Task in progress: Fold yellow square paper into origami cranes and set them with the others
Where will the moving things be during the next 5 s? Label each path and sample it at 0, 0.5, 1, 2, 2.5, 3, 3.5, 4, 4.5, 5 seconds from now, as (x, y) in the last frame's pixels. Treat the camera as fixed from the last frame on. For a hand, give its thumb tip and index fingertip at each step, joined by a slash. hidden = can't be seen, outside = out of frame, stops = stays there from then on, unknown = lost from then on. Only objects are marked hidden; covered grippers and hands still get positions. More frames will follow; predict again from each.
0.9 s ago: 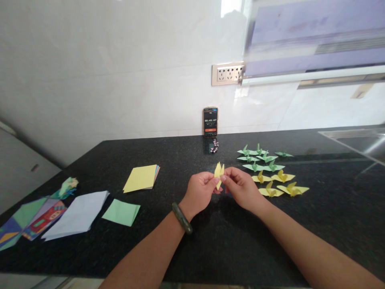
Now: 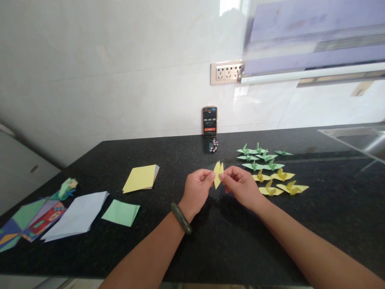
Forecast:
yellow origami crane: (218, 174) (217, 168) (217, 173) (217, 176) (216, 176) (217, 176) (218, 173) (216, 176) (219, 178) (216, 182)
left hand: (215, 173)/(217, 177) (219, 175)/(221, 172) (223, 179)/(224, 176) (223, 180)/(224, 181) (220, 175)/(222, 179) (222, 179)/(222, 177) (221, 177)/(222, 178) (221, 178)/(218, 184) (222, 176)/(224, 181) (220, 174)/(221, 183)
right hand: (220, 175)/(224, 181) (220, 177)/(219, 177) (220, 175)/(222, 174) (223, 183)/(216, 185) (224, 176)/(221, 177) (220, 176)/(221, 180) (218, 180)/(222, 182) (221, 176)/(221, 180) (223, 176)/(224, 180) (222, 178)/(220, 181)

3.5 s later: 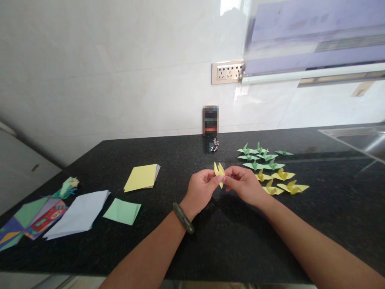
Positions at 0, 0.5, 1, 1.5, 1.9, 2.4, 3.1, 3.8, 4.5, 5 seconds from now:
yellow origami crane: (220, 173) (218, 175) (220, 177) (217, 181) (217, 182) (218, 181) (218, 181) (215, 175) (217, 177) (217, 177)
left hand: (223, 176)/(223, 177) (222, 177)/(219, 183) (224, 175)/(225, 180) (222, 173)/(222, 182) (223, 175)/(223, 184) (223, 175)/(222, 184) (224, 176)/(221, 185) (221, 176)/(219, 184) (226, 179)/(223, 183) (228, 180)/(224, 184)

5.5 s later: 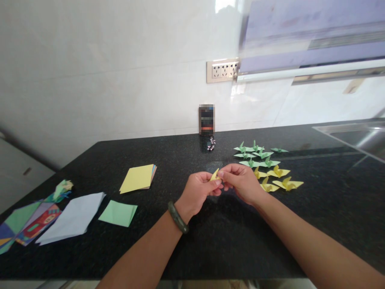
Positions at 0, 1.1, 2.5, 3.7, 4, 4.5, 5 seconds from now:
yellow origami crane: (214, 176) (215, 175) (209, 172) (218, 170) (218, 168) (216, 178) (217, 171)
left hand: (225, 182)/(222, 184) (220, 177)/(220, 182) (215, 172)/(214, 179) (218, 173)/(218, 178) (214, 171)/(213, 178) (218, 174)/(214, 179) (211, 169)/(212, 171)
right hand: (218, 173)/(221, 178) (223, 177)/(222, 179) (220, 177)/(220, 183) (220, 172)/(225, 179) (233, 160)/(223, 171) (218, 173)/(214, 175) (220, 170)/(223, 177)

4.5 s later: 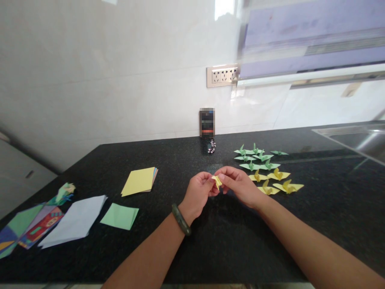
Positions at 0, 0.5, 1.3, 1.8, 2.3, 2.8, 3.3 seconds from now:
yellow origami crane: (217, 181) (218, 174) (218, 176) (218, 175) (218, 172) (220, 172) (214, 168)
left hand: (218, 177)/(215, 181) (212, 172)/(212, 173) (211, 172)/(216, 182) (209, 173)/(217, 181) (211, 172)/(215, 181) (200, 164)/(212, 178) (208, 170)/(209, 177)
right hand: (219, 176)/(215, 178) (220, 173)/(223, 180) (220, 173)/(227, 184) (222, 172)/(228, 184) (224, 170)/(228, 181) (225, 168)/(232, 178) (234, 160)/(237, 170)

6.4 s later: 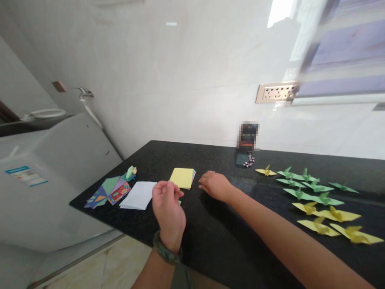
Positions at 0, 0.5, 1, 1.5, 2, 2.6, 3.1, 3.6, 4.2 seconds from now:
yellow square paper sheet: (182, 177) (180, 178) (191, 171) (239, 186) (245, 189) (241, 186) (248, 191) (252, 183) (244, 186)
yellow square paper sheet: hidden hidden hidden hidden hidden (239, 197) (180, 177) (180, 180) (180, 180)
left hand: (171, 182)/(170, 185) (131, 214)/(128, 217) (181, 200)/(186, 204) (232, 176)/(241, 178) (238, 179)/(245, 182) (232, 176)/(232, 180) (178, 168)/(176, 171) (214, 170)/(213, 177) (237, 179)/(244, 178)
right hand: (201, 186)/(203, 185) (187, 186)/(190, 185) (201, 173)/(201, 176) (255, 200)/(249, 200) (258, 202)/(256, 203) (261, 203)/(255, 205) (268, 192)/(261, 191) (275, 190)/(268, 188) (263, 199)/(258, 200)

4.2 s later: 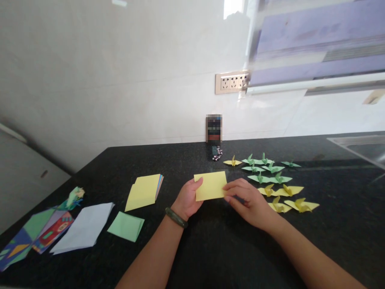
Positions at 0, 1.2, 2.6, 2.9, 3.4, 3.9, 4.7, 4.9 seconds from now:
yellow square paper sheet: (211, 185) (219, 189) stops
left hand: (204, 179)/(211, 175) (216, 188)/(212, 183) (217, 187)/(214, 190) stops
right hand: (228, 197)/(225, 198) (231, 184)/(234, 192) stops

